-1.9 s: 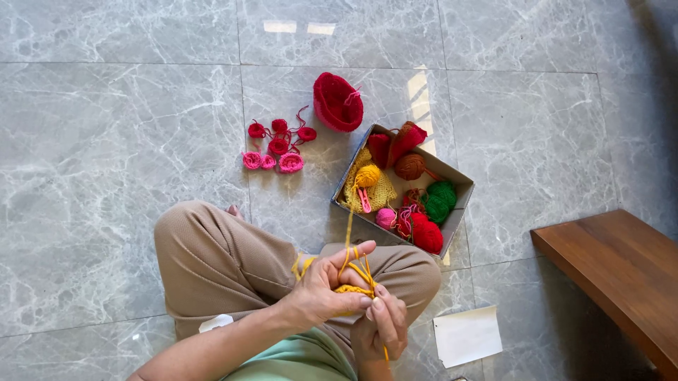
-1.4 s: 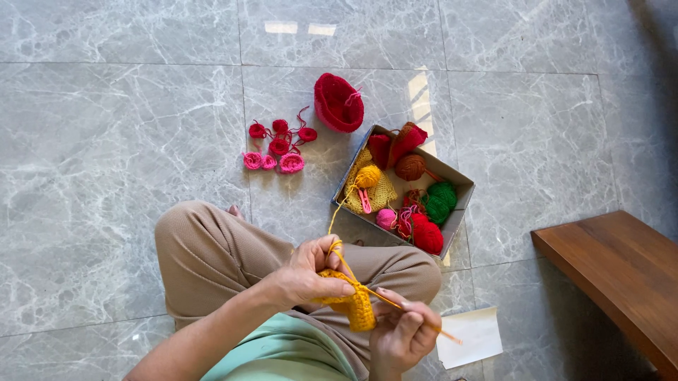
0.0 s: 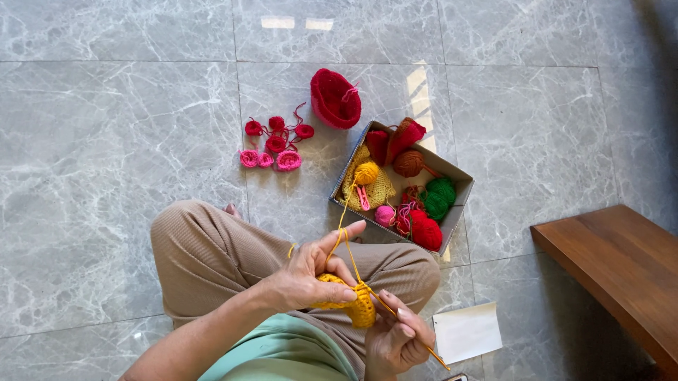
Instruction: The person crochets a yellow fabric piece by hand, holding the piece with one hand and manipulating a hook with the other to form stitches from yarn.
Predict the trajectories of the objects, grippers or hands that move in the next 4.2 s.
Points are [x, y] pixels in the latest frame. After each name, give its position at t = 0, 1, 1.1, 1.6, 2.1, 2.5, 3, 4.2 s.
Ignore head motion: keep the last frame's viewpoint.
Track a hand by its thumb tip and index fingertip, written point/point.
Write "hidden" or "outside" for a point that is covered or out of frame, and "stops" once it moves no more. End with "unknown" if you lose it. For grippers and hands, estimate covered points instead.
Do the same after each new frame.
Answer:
yellow crochet piece: [356, 304] [352, 303] [357, 305] [335, 319] [361, 294] [361, 297] [353, 305] [358, 298]
orange crochet hook: [407, 327] [411, 315] [409, 311] [403, 322] [397, 291] [387, 297] [404, 297] [394, 299]
left hand: [347, 298]/[362, 229] [347, 294]/[366, 238] [352, 301]/[368, 240] [333, 308]/[373, 256] [356, 304]/[371, 237] [350, 304]/[369, 252] [341, 297]/[365, 260] [353, 301]/[357, 274]
right hand: [408, 329]/[406, 317] [422, 324]/[412, 310] [423, 318]/[413, 307] [414, 333]/[406, 320] [408, 295]/[398, 286] [396, 315]/[395, 304] [421, 300]/[406, 294] [404, 305]/[397, 294]

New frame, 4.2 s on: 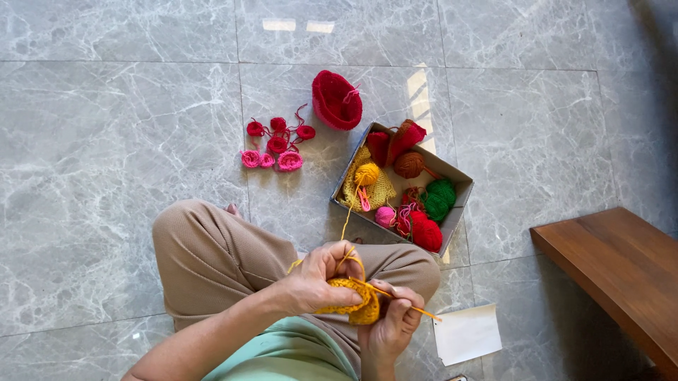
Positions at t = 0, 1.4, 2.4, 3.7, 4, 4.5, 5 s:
yellow crochet piece: [359, 297] [352, 300] [356, 310] [338, 324] [352, 317] [348, 315] [345, 318]
orange crochet hook: [395, 298] [410, 303] [403, 312] [404, 317] [403, 307] [403, 315] [406, 313]
left hand: [354, 301]/[357, 274] [353, 288]/[365, 241] [362, 300]/[368, 241] [339, 311]/[373, 262] [352, 310]/[364, 234] [354, 300]/[366, 238] [350, 308]/[372, 247]
right hand: [405, 305]/[398, 294] [422, 307]/[412, 298] [403, 316]/[397, 302] [419, 325]/[407, 313] [415, 312]/[404, 302] [405, 321]/[401, 310] [419, 323]/[408, 311]

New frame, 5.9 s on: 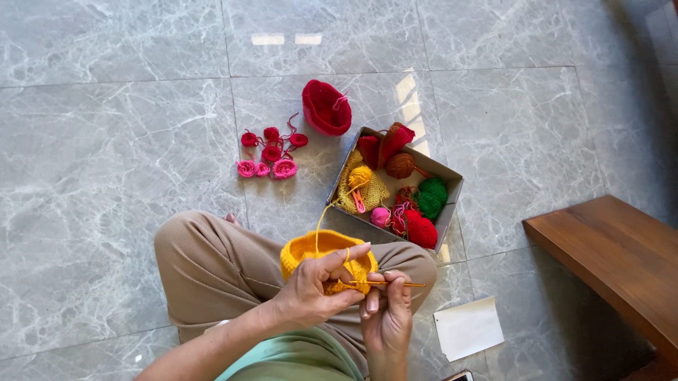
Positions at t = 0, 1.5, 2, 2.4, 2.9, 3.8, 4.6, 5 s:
yellow crochet piece: [318, 252] [345, 321] [351, 300] [355, 310] [345, 310] [347, 302] [346, 310] [356, 304]
orange crochet hook: [386, 283] [391, 302] [385, 293] [388, 297] [395, 302] [397, 304] [400, 324] [391, 315]
left hand: [356, 298]/[368, 250] [343, 314]/[368, 264] [340, 301]/[338, 229] [345, 309]/[353, 248] [331, 297]/[346, 251] [344, 297]/[355, 263] [342, 301]/[348, 240] [351, 306]/[356, 245]
right hand: [405, 284]/[391, 277] [408, 298]/[393, 298] [392, 294]/[383, 287] [402, 307]/[395, 294] [408, 303]/[394, 296] [410, 309]/[398, 299] [400, 322]/[396, 312] [391, 318]/[386, 307]

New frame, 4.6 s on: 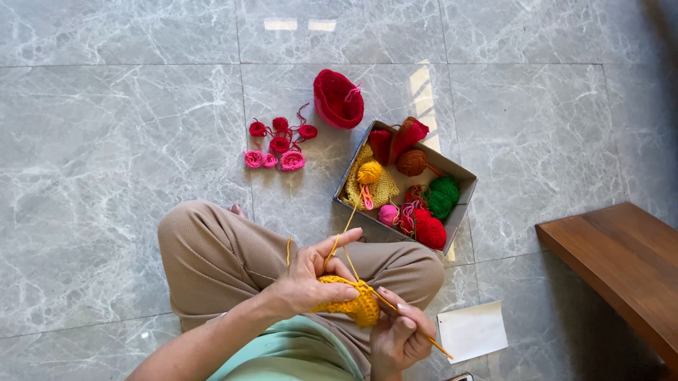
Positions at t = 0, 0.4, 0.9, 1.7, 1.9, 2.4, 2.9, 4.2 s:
orange crochet hook: [409, 322] [400, 313] [410, 319] [404, 330] [401, 335] [408, 306] [403, 297] [400, 324]
left hand: [351, 296]/[359, 234] [359, 301]/[367, 240] [353, 298]/[365, 243] [356, 302]/[363, 239] [352, 297]/[369, 250] [352, 300]/[371, 263] [351, 298]/[365, 251] [355, 296]/[369, 255]
right hand: [409, 320]/[405, 309] [400, 316]/[396, 304] [415, 321]/[409, 308] [399, 331]/[400, 319] [400, 340]/[402, 328] [427, 309]/[412, 303] [410, 298]/[402, 294] [396, 326]/[395, 313]

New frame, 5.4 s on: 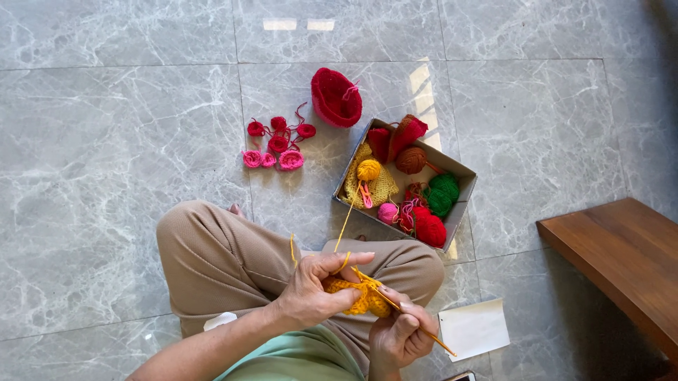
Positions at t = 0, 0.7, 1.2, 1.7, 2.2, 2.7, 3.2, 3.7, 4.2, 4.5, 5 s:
yellow crochet piece: [363, 297] [366, 302] [358, 299] [356, 305] [357, 302] [355, 308] [346, 315] [344, 312] [360, 303] [364, 296] [354, 306]
orange crochet hook: [408, 315] [399, 300] [388, 304] [414, 316] [389, 311] [409, 320] [408, 319] [411, 314] [403, 295] [394, 304] [402, 291]
left hand: [353, 295]/[371, 263] [355, 296]/[373, 260] [371, 304]/[367, 233] [350, 297]/[364, 241] [366, 301]/[366, 236] [353, 300]/[364, 235] [346, 302]/[368, 237] [346, 296]/[369, 247] [348, 297]/[358, 226] [357, 299]/[365, 229] [343, 294]/[362, 242]
right hand: [412, 319]/[406, 309] [406, 304]/[397, 295] [385, 303]/[388, 303] [422, 321]/[415, 310] [382, 302]/[382, 294] [415, 323]/[408, 308] [414, 325]/[406, 312] [428, 323]/[415, 311] [412, 299]/[403, 290] [395, 313]/[399, 304] [420, 290]/[405, 288]

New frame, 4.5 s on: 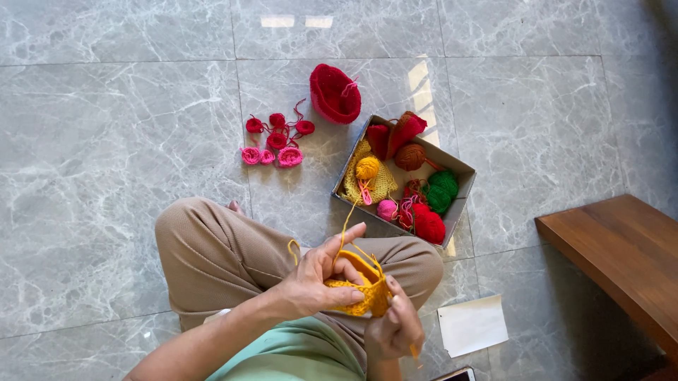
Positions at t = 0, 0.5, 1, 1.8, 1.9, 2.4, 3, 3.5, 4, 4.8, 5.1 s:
yellow crochet piece: [363, 296] [353, 306] [350, 303] [350, 293] [350, 296] [349, 300] [356, 304] [348, 310] [336, 326] [357, 302] [352, 308]
orange crochet hook: [393, 304] [401, 291] [377, 309] [377, 306] [378, 304] [410, 310] [404, 316] [414, 313] [406, 318] [387, 312] [401, 297]
left hand: [356, 299]/[363, 229] [342, 295]/[361, 242] [355, 293]/[361, 241] [359, 297]/[365, 240] [365, 302]/[362, 233] [347, 291]/[360, 247] [355, 297]/[365, 243] [347, 300]/[367, 258] [343, 310]/[373, 272] [347, 304]/[364, 253] [343, 297]/[361, 254]
right hand: [395, 312]/[398, 304] [419, 290]/[404, 287] [371, 301]/[374, 301] [371, 299]/[373, 292] [375, 302]/[376, 301] [421, 315]/[412, 306] [404, 319]/[402, 306] [427, 320]/[418, 308] [421, 329]/[410, 315] [386, 313]/[389, 313] [419, 300]/[405, 293]

